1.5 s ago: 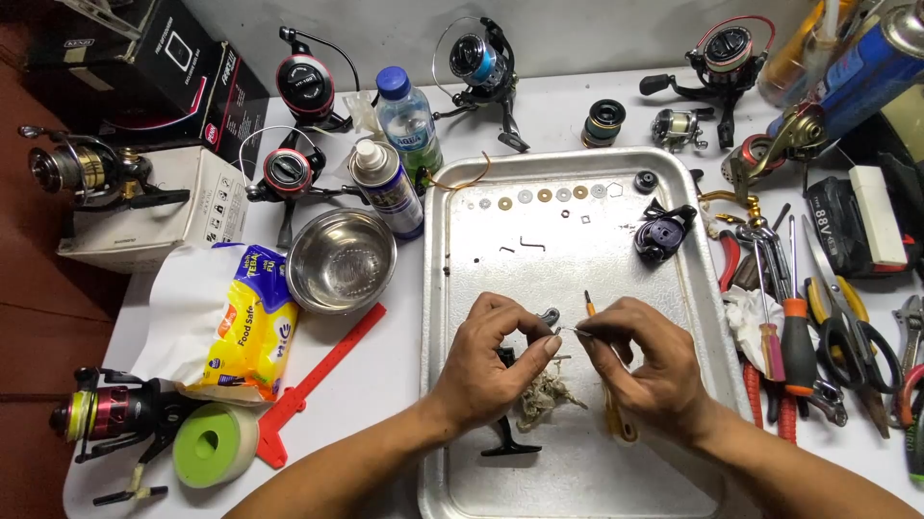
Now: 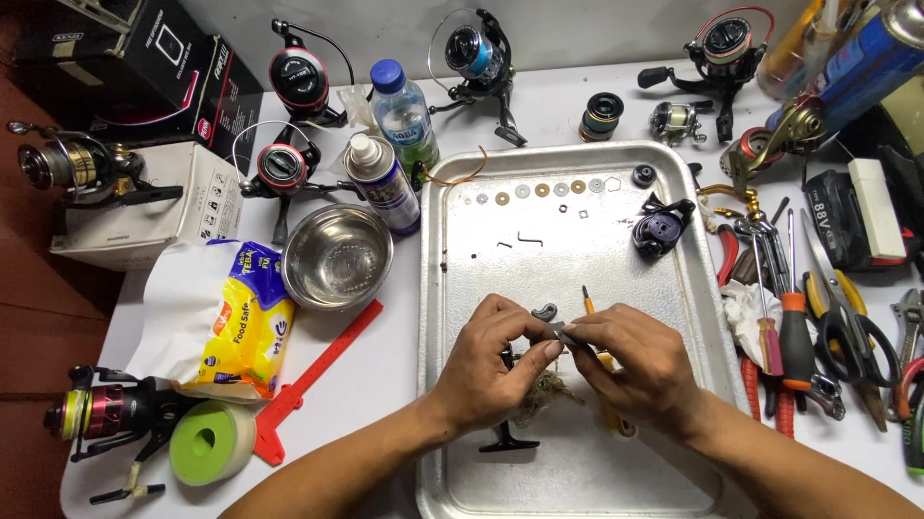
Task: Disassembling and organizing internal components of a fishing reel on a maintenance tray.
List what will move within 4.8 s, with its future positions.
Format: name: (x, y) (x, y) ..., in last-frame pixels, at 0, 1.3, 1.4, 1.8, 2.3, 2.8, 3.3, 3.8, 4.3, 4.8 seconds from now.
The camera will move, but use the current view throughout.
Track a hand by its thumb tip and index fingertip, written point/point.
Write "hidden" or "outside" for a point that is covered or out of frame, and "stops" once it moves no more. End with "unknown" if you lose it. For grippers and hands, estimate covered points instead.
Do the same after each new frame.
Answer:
right hand: (566, 347)/(568, 333) (565, 339)/(566, 329) (567, 343)/(567, 333) (563, 340)/(563, 330) (568, 342)/(567, 333) (573, 332)/(561, 334) (571, 334)/(562, 338) (575, 337)/(573, 328) (575, 326)/(567, 329) (571, 328)/(567, 318)

